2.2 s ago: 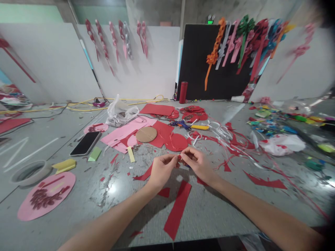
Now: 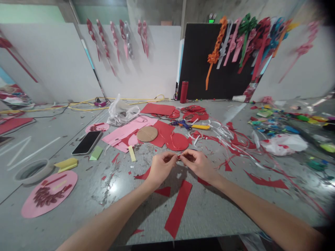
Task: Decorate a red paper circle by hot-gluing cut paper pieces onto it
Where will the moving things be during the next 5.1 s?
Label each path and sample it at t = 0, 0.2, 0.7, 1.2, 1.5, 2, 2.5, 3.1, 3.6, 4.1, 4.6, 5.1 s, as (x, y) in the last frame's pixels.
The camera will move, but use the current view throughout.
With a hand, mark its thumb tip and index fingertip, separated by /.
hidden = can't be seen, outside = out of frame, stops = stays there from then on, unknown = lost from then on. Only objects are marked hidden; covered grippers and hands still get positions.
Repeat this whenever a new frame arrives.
blue hot glue gun: (183, 123) (183, 123) (183, 123) (183, 123) (183, 123) (183, 123) (183, 123) (182, 120) (199, 106) (199, 109) (196, 120) (190, 140)
tiny red paper piece: (178, 158) (179, 158) (181, 156) (181, 156) (179, 156) (179, 158) (177, 158) (175, 158) (176, 158) (176, 158) (175, 158) (168, 150)
tiny yellow paper square: hidden hidden (174, 158) (172, 165) stops
left hand: (177, 156)/(178, 159) (177, 156)/(179, 160) (171, 157)/(173, 162) (166, 161)/(166, 166) (176, 156)/(177, 159) (177, 159)/(179, 161) (175, 160)/(177, 162) (174, 160)/(177, 162) (174, 160)/(176, 163) (173, 160)/(176, 163) (173, 159)/(176, 162) (167, 152)/(168, 154)
right hand: (181, 157)/(180, 160) (180, 157)/(180, 160) (181, 155)/(182, 158) (182, 155)/(183, 159) (181, 155)/(180, 158) (179, 158)/(179, 160) (187, 125)/(187, 125) (183, 124)/(186, 124) (204, 110)/(203, 107) (206, 113)/(204, 109) (199, 125)/(198, 122) (189, 147)/(190, 138)

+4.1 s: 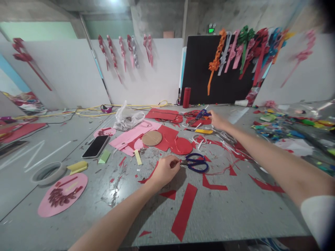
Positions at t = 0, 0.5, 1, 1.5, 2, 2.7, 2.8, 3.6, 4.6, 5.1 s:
blue hot glue gun: (203, 114) (200, 125) (195, 144) (192, 146) (188, 149) (188, 150) (188, 150) (188, 150) (194, 141) (197, 137)
tiny red paper piece: (181, 162) (180, 161) (173, 154) (169, 169) hidden hidden hidden hidden hidden (175, 170)
left hand: (178, 164)/(181, 166) (178, 163)/(181, 165) (173, 155)/(173, 158) (168, 170)/(170, 172) (169, 177)/(172, 179) (169, 177)/(173, 179) (169, 177)/(173, 179) (169, 177)/(173, 179) (170, 176)/(174, 179) (172, 171)/(174, 173)
right hand: (209, 118)/(207, 114) (203, 130)/(201, 127) (193, 151)/(194, 142) (193, 155)/(192, 145) (193, 156)/(189, 148) (193, 156)/(188, 149) (193, 156)/(188, 149) (195, 155)/(189, 149) (195, 149)/(198, 141) (198, 142)/(199, 136)

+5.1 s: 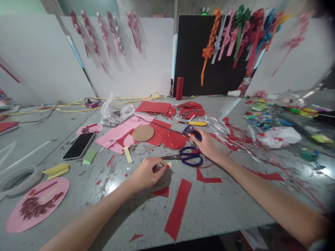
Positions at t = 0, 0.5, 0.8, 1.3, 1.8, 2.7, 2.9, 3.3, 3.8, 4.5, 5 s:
left hand: (165, 167)/(167, 169) (168, 165)/(168, 171) (169, 164)/(168, 171) (169, 164)/(169, 170) (170, 164)/(169, 171) (169, 160)/(167, 167) (167, 170)/(173, 167) (161, 170)/(174, 167) stops

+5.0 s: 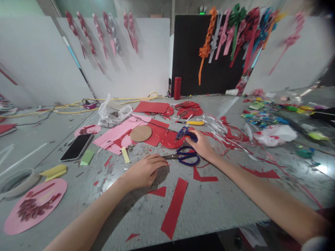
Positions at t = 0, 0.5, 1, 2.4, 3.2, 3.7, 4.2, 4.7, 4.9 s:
left hand: (155, 170)/(172, 167) (155, 172)/(172, 167) (155, 164)/(166, 163) (166, 161)/(168, 161) (166, 161)/(167, 162) (168, 166)/(168, 164) stops

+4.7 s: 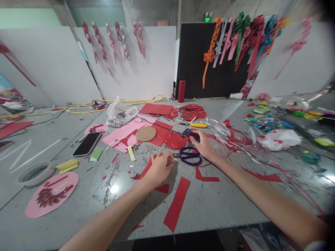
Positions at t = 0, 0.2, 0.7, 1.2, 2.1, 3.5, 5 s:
tiny red paper piece: (173, 164) (172, 162) (170, 161) (169, 158) (173, 161) (171, 160) (175, 158)
left hand: (170, 164)/(173, 162) (169, 164)/(172, 161) (168, 161)/(168, 159) (171, 158)/(166, 155) (174, 160)/(168, 156) (170, 159)/(166, 156) (173, 158)/(174, 162)
right hand: (191, 137)/(192, 133) (191, 137)/(192, 133) (191, 137)/(192, 133) (190, 138)/(192, 133) (179, 153)/(172, 149) (198, 137)/(192, 134) (176, 157)/(176, 161)

